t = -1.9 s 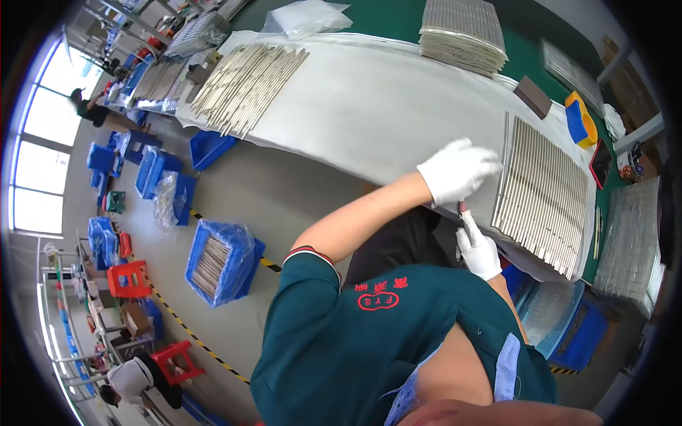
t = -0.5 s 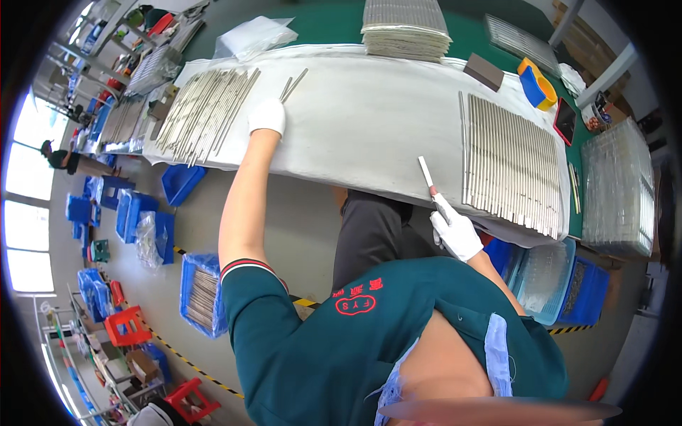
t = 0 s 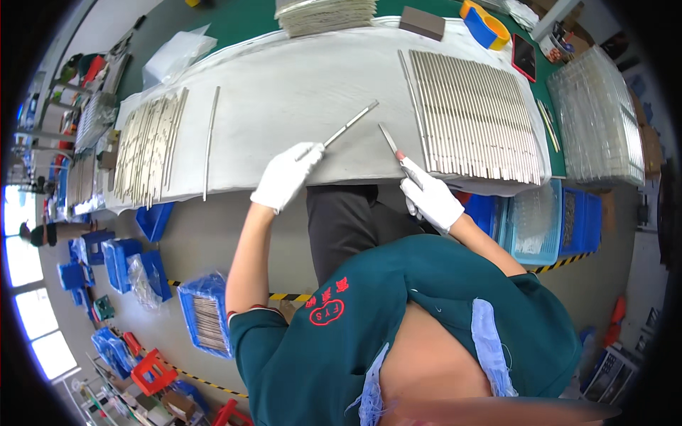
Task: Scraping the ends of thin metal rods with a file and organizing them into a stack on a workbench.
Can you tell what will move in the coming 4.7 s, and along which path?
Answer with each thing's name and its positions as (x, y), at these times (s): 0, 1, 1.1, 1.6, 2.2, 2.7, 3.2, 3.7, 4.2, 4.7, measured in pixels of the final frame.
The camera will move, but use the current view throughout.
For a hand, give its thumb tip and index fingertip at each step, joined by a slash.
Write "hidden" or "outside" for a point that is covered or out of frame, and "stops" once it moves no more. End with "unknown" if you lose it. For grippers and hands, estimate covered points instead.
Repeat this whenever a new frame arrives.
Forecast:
flat file with reddish handle: (396, 151) (388, 177) (376, 170) (393, 181) (405, 174) (393, 185) (409, 186) (386, 182) (393, 183) (384, 153)
thin metal rod: (321, 148) (326, 209) (325, 209) (329, 212) (329, 211) (332, 211) (333, 210) (341, 207) (342, 207) (347, 206)
left hand: (316, 150)/(315, 153) (330, 210)/(341, 186) (332, 209)/(342, 184) (335, 212)/(345, 186) (337, 212)/(345, 186) (355, 197)/(356, 188) (355, 195)/(357, 184) (355, 195)/(354, 188) (357, 196)/(359, 190) (361, 196)/(363, 190)
right hand: (404, 184)/(399, 157) (409, 209)/(392, 181) (403, 202)/(384, 175) (414, 208)/(397, 183) (421, 210)/(405, 187) (419, 214)/(398, 189) (428, 216)/(409, 193) (410, 209)/(390, 186) (416, 207)/(392, 184) (405, 191)/(390, 163)

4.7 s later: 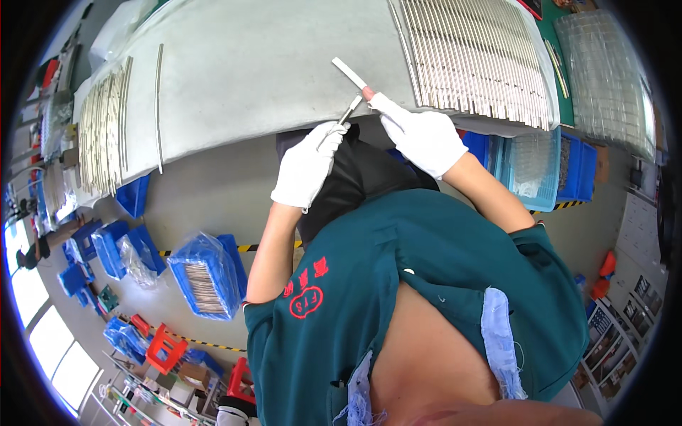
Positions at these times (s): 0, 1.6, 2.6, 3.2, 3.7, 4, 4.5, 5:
flat file with reddish handle: (362, 86) (373, 94) (381, 118) (368, 95) (376, 86) (371, 87) (364, 113) (349, 107)
thin metal rod: (323, 151) (344, 151) (333, 147) (334, 148) (336, 147) (332, 144) (370, 97) (315, 38)
left hand: (338, 138)/(340, 130) (354, 130)/(353, 120) (346, 124)/(359, 127) (346, 122)/(360, 128) (348, 127)/(360, 128) (342, 134)/(345, 128) (365, 95)/(406, 57) (323, 58)/(338, 41)
right hand: (391, 129)/(371, 98) (397, 137)/(379, 98) (410, 147)/(385, 122) (406, 136)/(376, 106) (396, 127)/(380, 90) (388, 132)/(375, 92) (375, 143)/(359, 111) (370, 145)/(352, 114)

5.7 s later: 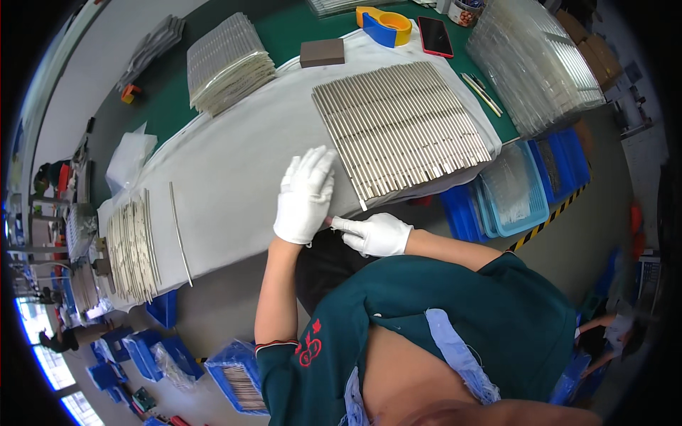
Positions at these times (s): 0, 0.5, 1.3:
flat file with reddish handle: (328, 222) (301, 223) (340, 201)
thin metal rod: (179, 235) (186, 229) (293, 244)
left hand: (324, 179)/(325, 154) (196, 212)/(185, 211) (300, 225)/(305, 222)
right hand: (346, 240)/(328, 225) (332, 240)/(309, 225) (364, 225)/(344, 202)

